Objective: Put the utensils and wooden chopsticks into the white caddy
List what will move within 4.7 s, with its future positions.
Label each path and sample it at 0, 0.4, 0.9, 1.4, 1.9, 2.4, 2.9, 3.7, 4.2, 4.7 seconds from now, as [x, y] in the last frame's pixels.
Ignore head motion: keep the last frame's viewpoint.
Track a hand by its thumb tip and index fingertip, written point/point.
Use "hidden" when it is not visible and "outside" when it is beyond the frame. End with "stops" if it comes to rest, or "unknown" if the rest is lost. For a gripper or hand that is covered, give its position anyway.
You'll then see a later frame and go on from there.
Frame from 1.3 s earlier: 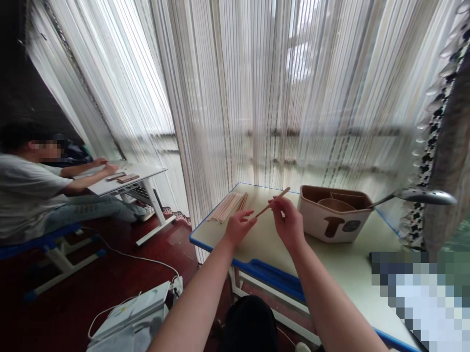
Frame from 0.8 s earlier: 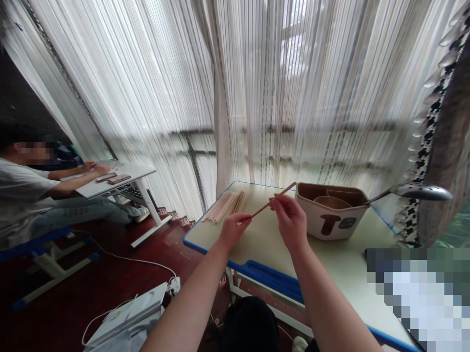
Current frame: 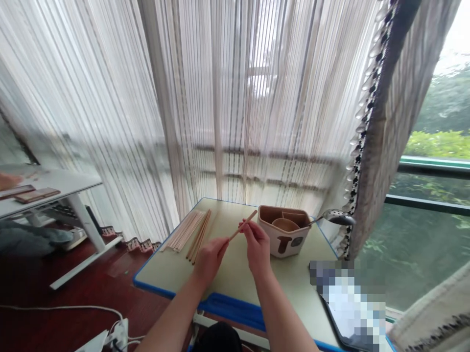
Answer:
brown wooden chopstick: [239, 230] [270, 199] [300, 182] [296, 185] [292, 189] [291, 189] [287, 197] [287, 202] [290, 202] [308, 213]
left hand: [226, 245]/[231, 239] [264, 217]/[266, 213] [295, 196]/[297, 194] [294, 195]/[296, 193] [290, 200]/[294, 198] [290, 200]/[291, 200] [288, 201]/[288, 201] [288, 203]/[289, 202] [286, 200]/[285, 192] [234, 186]/[234, 179]
right hand: [245, 226]/[243, 222] [279, 194]/[276, 188] [309, 175]/[305, 171] [305, 176]/[300, 173] [300, 179]/[295, 176] [296, 178]/[293, 177] [291, 174]/[289, 171] [291, 179]/[287, 177] [292, 179]/[289, 176] [288, 174]/[278, 169]

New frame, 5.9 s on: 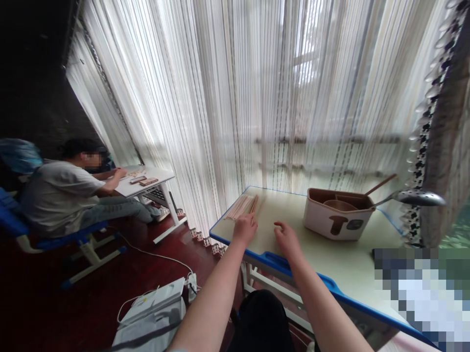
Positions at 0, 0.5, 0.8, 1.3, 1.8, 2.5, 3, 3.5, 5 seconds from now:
brown wooden chopstick: hidden [257, 210] [258, 211] [264, 210] [270, 214] [268, 218] [282, 204] [332, 174] [343, 183]
left hand: [256, 220]/[257, 212] [256, 223]/[256, 224] [256, 223]/[256, 224] [254, 218]/[255, 219] [251, 213]/[251, 210] [244, 208]/[242, 205] [277, 178]/[277, 176] [339, 148]/[339, 143] [351, 167]/[352, 166]
right hand: [276, 228]/[272, 222] [279, 229]/[274, 224] [279, 228]/[275, 223] [283, 226]/[282, 217] [277, 219]/[274, 214] [271, 220]/[267, 217] [285, 216]/[282, 213] [333, 184]/[329, 183] [378, 169]/[374, 169]

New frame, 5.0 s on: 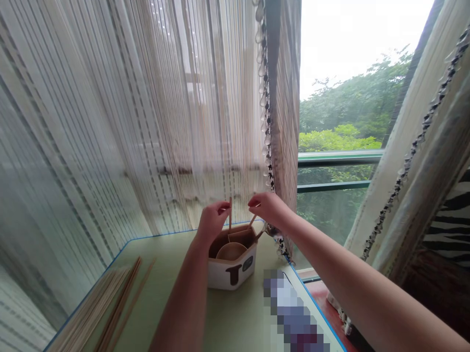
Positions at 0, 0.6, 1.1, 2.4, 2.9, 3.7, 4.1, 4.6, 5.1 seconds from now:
brown wooden chopstick: [230, 224] [242, 223] [248, 223] [253, 222] stops
brown wooden chopstick: [134, 304] [134, 304] [134, 304] [134, 304] [134, 304] [134, 304] [134, 304] [141, 324] [152, 310]
left hand: [232, 209]/[233, 205] [242, 219]/[244, 218] [248, 226]/[249, 227] [249, 228]/[253, 230] [236, 221]/[238, 219] [70, 348]/[80, 333] [74, 347]/[83, 332] [74, 350]/[84, 333] [86, 348]/[91, 327]
right hand: [251, 208]/[249, 207] [263, 206]/[259, 204] [257, 203]/[255, 203] [258, 201]/[254, 198] [256, 198]/[250, 198] outside/[101, 348] outside outside [123, 346]/[119, 338]

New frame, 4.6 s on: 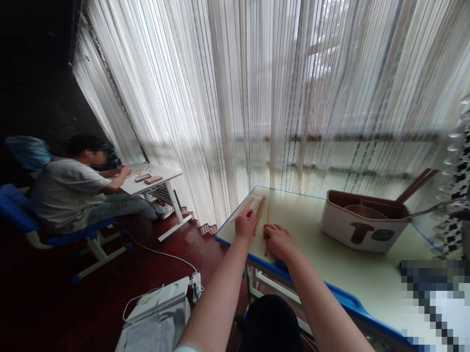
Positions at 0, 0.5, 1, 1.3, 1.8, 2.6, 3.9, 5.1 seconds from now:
brown wooden chopstick: [267, 229] [277, 223] [285, 214] [284, 214] [288, 211] [376, 157] [403, 170] [398, 183]
left hand: [252, 213]/[253, 210] [255, 216]/[256, 209] [269, 222]/[270, 217] [270, 222]/[272, 221] [276, 222]/[280, 220] [362, 183]/[365, 181] [393, 191]/[396, 188] [389, 194]/[397, 194]
right hand: [269, 237]/[264, 238] [277, 221]/[274, 217] [292, 216]/[294, 211] [291, 215]/[293, 210] [301, 209]/[300, 206] [394, 148]/[390, 144] [427, 152]/[419, 149] [424, 158]/[416, 156]

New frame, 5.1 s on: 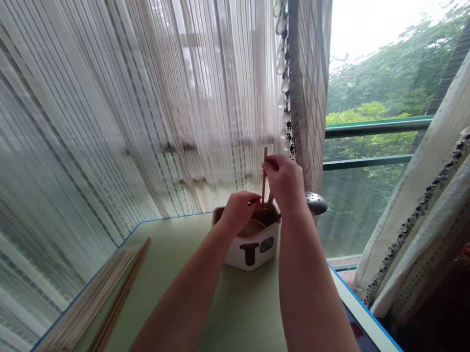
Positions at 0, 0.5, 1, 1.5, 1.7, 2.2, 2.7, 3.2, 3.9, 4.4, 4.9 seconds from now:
brown wooden chopstick: [264, 184] [273, 187] [269, 197] [269, 195] [266, 198] hidden hidden hidden hidden hidden hidden
brown wooden chopstick: hidden hidden hidden hidden hidden hidden [128, 277] [128, 277] [146, 290] [159, 284] [169, 284]
left hand: [259, 201]/[264, 199] [265, 207]/[272, 208] [265, 208]/[270, 209] [265, 206]/[269, 207] [255, 195]/[256, 190] [131, 228]/[129, 216] [110, 276]/[115, 267] [128, 283]/[134, 279] [143, 279]/[145, 277] [152, 280]/[145, 278] [132, 277]/[139, 266]
right hand: [268, 162]/[264, 160] [280, 165]/[281, 156] [277, 171]/[271, 168] [278, 170]/[273, 167] [272, 165]/[266, 164] [170, 221]/[163, 213] [151, 289]/[142, 277] [149, 290]/[143, 288] [169, 272]/[157, 262] [169, 275]/[157, 271] [169, 274]/[164, 279]

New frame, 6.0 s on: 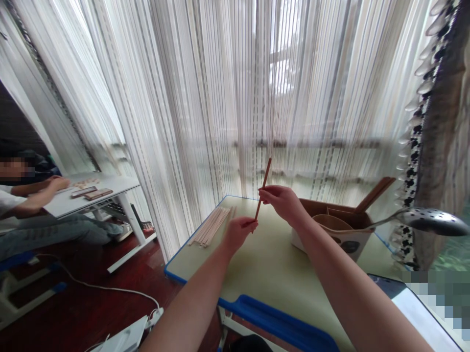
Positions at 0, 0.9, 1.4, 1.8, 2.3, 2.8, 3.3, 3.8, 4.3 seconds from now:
brown wooden chopstick: [261, 195] [408, 161] [382, 169] [384, 170] [367, 176] [367, 183] [361, 194] [365, 197] [367, 202]
left hand: [258, 223]/[258, 222] [352, 193]/[358, 193] [361, 206]/[364, 205] [357, 200]/[363, 202] [356, 205]/[360, 206] [356, 204]/[358, 205] [358, 203]/[359, 203] [356, 207]/[361, 207] [356, 207]/[361, 206]
right hand: [260, 192]/[258, 193] [454, 143]/[450, 133] [398, 154]/[391, 150] [406, 152]/[396, 148] [380, 160]/[372, 159] [381, 159]/[374, 160] [378, 165]/[372, 165] [392, 170]/[382, 166] [391, 174]/[385, 169]

